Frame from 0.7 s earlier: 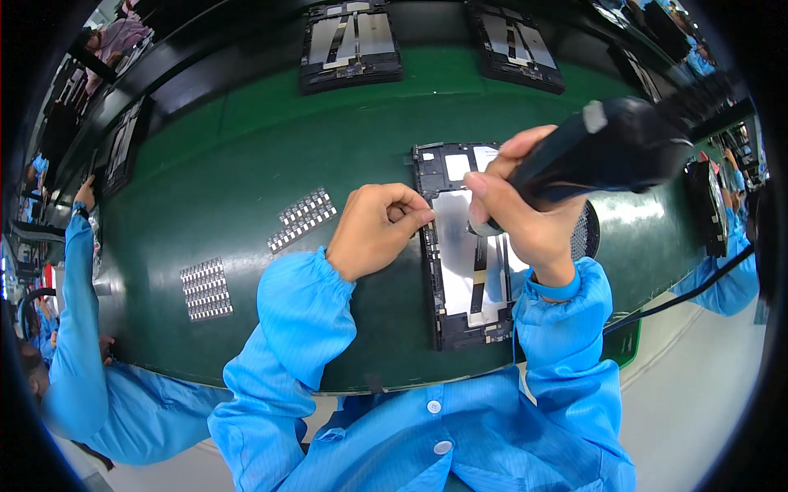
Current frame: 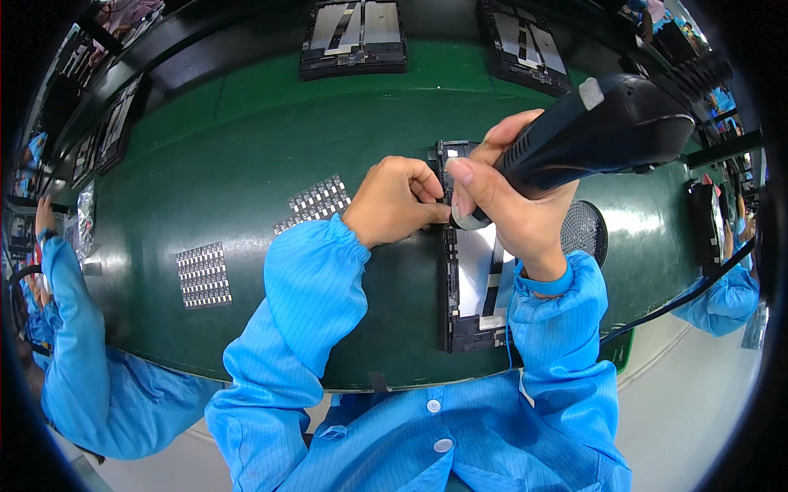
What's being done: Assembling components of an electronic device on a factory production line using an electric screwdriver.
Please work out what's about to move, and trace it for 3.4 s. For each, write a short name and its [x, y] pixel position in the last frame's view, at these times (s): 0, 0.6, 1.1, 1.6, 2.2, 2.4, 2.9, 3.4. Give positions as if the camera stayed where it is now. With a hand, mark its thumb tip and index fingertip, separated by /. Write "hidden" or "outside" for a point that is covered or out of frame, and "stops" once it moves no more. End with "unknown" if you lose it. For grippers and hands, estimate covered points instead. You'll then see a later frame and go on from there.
black electric screwdriver: [579, 138] [569, 179] [683, 218] [677, 212] [670, 208] [670, 207] [675, 208] [679, 202]
partly used sheet of small metal brackets: [315, 204] [315, 204] [312, 207] [334, 227] [322, 217] stops
left hand: [445, 217]/[430, 202] [442, 218]/[433, 207] [288, 236]/[276, 205] [311, 230]/[308, 215] [366, 247]/[363, 245] [396, 255]/[397, 250] [423, 265]/[428, 256] [405, 263]/[409, 251]
right hand: [456, 168]/[493, 133] [425, 198]/[457, 174] [637, 203]/[662, 184] [629, 188]/[644, 187] [625, 186]/[636, 190] [624, 187]/[635, 189] [601, 182]/[631, 163] [640, 172]/[658, 172]

